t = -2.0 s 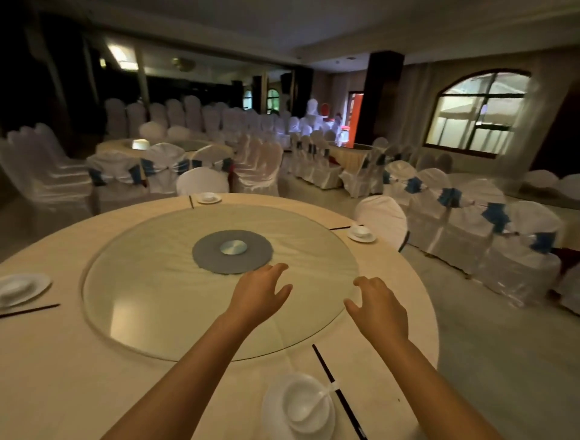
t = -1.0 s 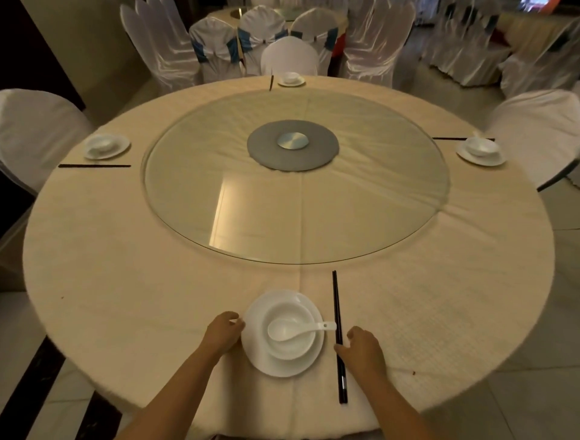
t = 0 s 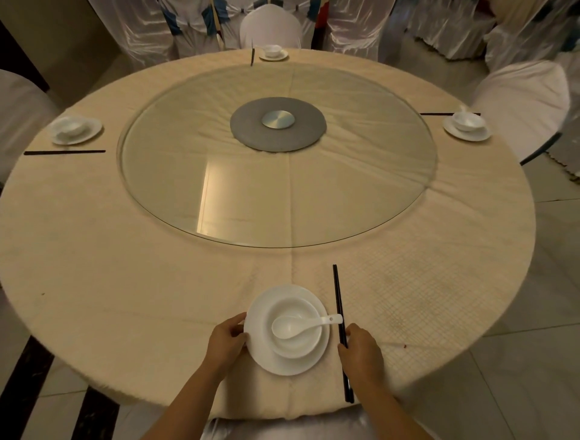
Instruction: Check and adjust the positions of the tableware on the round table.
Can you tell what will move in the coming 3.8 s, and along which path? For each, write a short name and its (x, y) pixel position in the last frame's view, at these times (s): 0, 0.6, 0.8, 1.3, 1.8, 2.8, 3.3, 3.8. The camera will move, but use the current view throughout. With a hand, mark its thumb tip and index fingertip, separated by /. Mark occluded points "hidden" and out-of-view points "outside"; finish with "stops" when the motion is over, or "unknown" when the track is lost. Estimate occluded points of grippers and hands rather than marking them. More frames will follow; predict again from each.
pair of black chopsticks: (343, 333) (342, 336) (341, 336) (344, 319) stops
left hand: (242, 340)/(254, 313) (242, 344)/(258, 318) (244, 341)/(255, 317) (308, 256)/(302, 238) outside outside outside (526, 57)/(510, 52)
right hand: (342, 337)/(345, 341) (341, 342)/(344, 340) (339, 343)/(344, 339) (398, 288)/(405, 274) outside outside outside (538, 37)/(526, 29)

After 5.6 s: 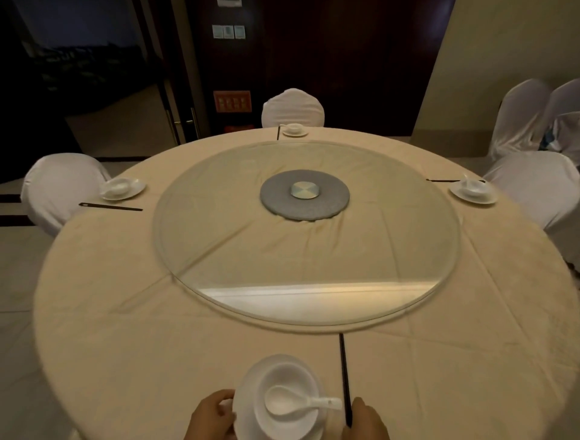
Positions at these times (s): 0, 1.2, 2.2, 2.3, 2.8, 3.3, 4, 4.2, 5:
white plate with bowl and spoon: hidden (286, 416) (296, 425) (296, 426) (294, 431) stops
pair of black chopsticks: hidden (353, 417) (358, 433) (358, 435) (378, 425) stops

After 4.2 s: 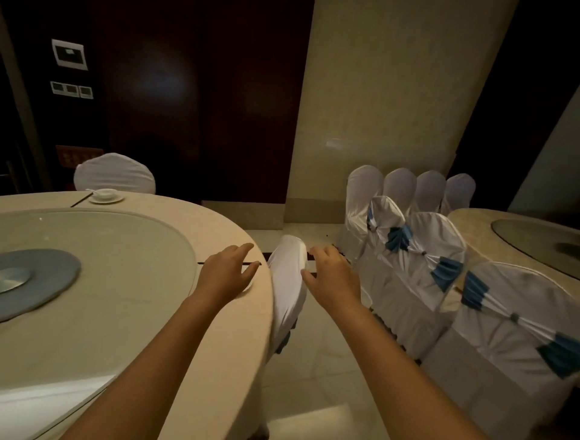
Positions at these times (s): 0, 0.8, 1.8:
left hand: (259, 258)/(253, 237) (262, 225)/(250, 218) (225, 250)/(215, 254)
right hand: (303, 261)/(311, 245) (288, 214)/(285, 206) (238, 231)/(230, 228)

